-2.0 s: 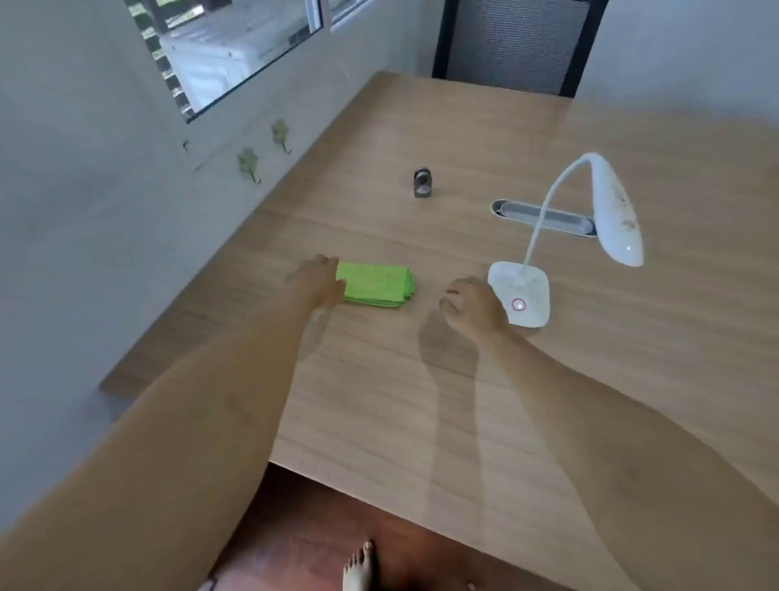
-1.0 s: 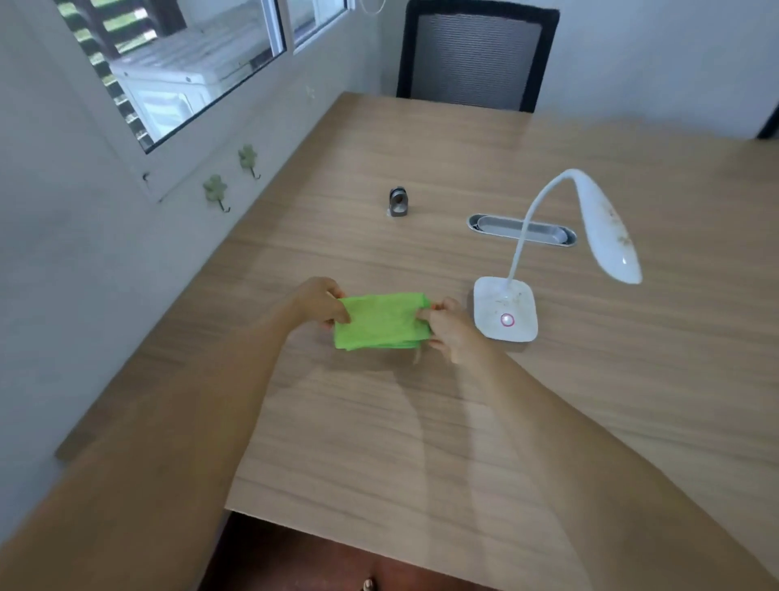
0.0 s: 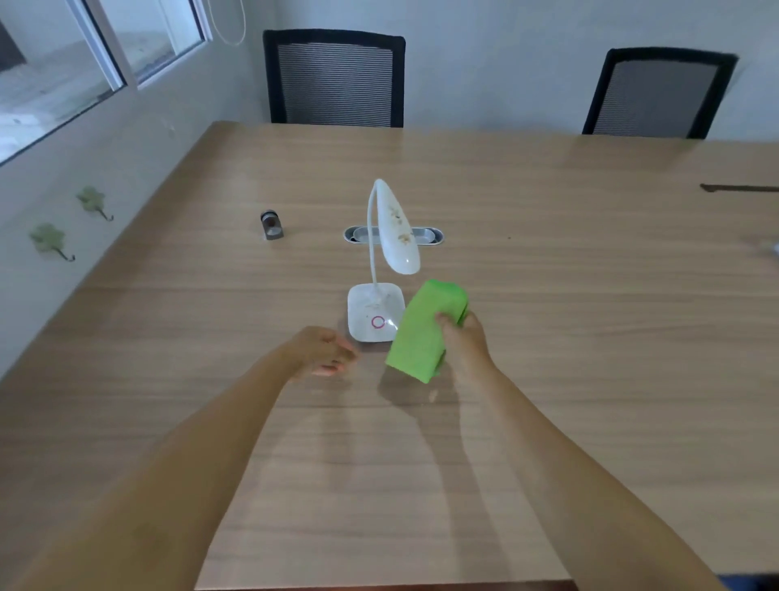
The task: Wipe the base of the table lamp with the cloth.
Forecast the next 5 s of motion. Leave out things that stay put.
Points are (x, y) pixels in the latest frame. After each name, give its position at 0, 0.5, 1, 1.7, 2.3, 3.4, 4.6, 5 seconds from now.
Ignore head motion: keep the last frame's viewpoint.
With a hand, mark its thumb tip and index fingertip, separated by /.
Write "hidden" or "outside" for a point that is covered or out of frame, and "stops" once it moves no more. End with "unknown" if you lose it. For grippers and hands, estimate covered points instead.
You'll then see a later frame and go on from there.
green cloth: (426, 329) (404, 290) (389, 323) (389, 300) (394, 304) (396, 346) (392, 303) (444, 237)
left hand: (354, 359)/(353, 352) (352, 332)/(348, 295) (353, 334)/(352, 301) (352, 333)/(353, 299) (352, 334)/(353, 299) (352, 333)/(352, 298) (352, 313)/(352, 278) (354, 242)/(347, 241)
right hand: (435, 313)/(433, 313) (417, 296)/(406, 278) (410, 336)/(382, 308) (404, 300)/(384, 284) (408, 311)/(394, 295) (429, 347)/(396, 339) (418, 313)/(393, 294) (479, 260)/(450, 231)

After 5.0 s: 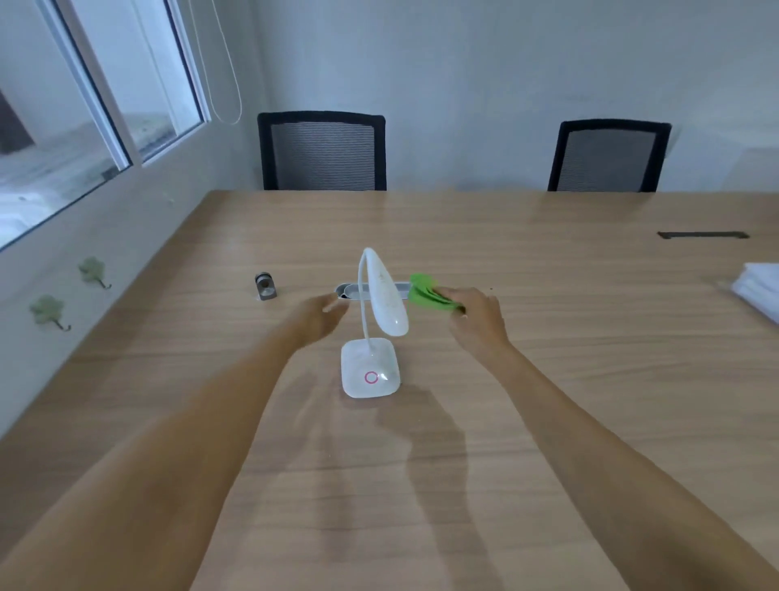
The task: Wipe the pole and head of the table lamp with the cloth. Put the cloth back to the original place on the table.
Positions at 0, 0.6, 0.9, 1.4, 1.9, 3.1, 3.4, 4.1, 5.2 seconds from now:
green cloth: (430, 294) (392, 305) (400, 282) (400, 291) (410, 323) (433, 383) (407, 404) (378, 404) (198, 439)
left hand: (346, 301)/(339, 299) (378, 243)/(377, 256) (379, 247)/(378, 254) (380, 244)/(379, 256) (379, 242)/(371, 253) (352, 390)/(347, 362) (352, 388)/(349, 362) (362, 419)/(362, 378) (166, 431)/(141, 417)
right hand: (463, 313)/(435, 288) (451, 303)/(398, 298) (460, 287)/(406, 274) (458, 298)/(409, 287) (475, 327)/(423, 316) (447, 414)/(439, 386) (439, 432)/(423, 407) (397, 402)/(376, 384) (243, 432)/(233, 428)

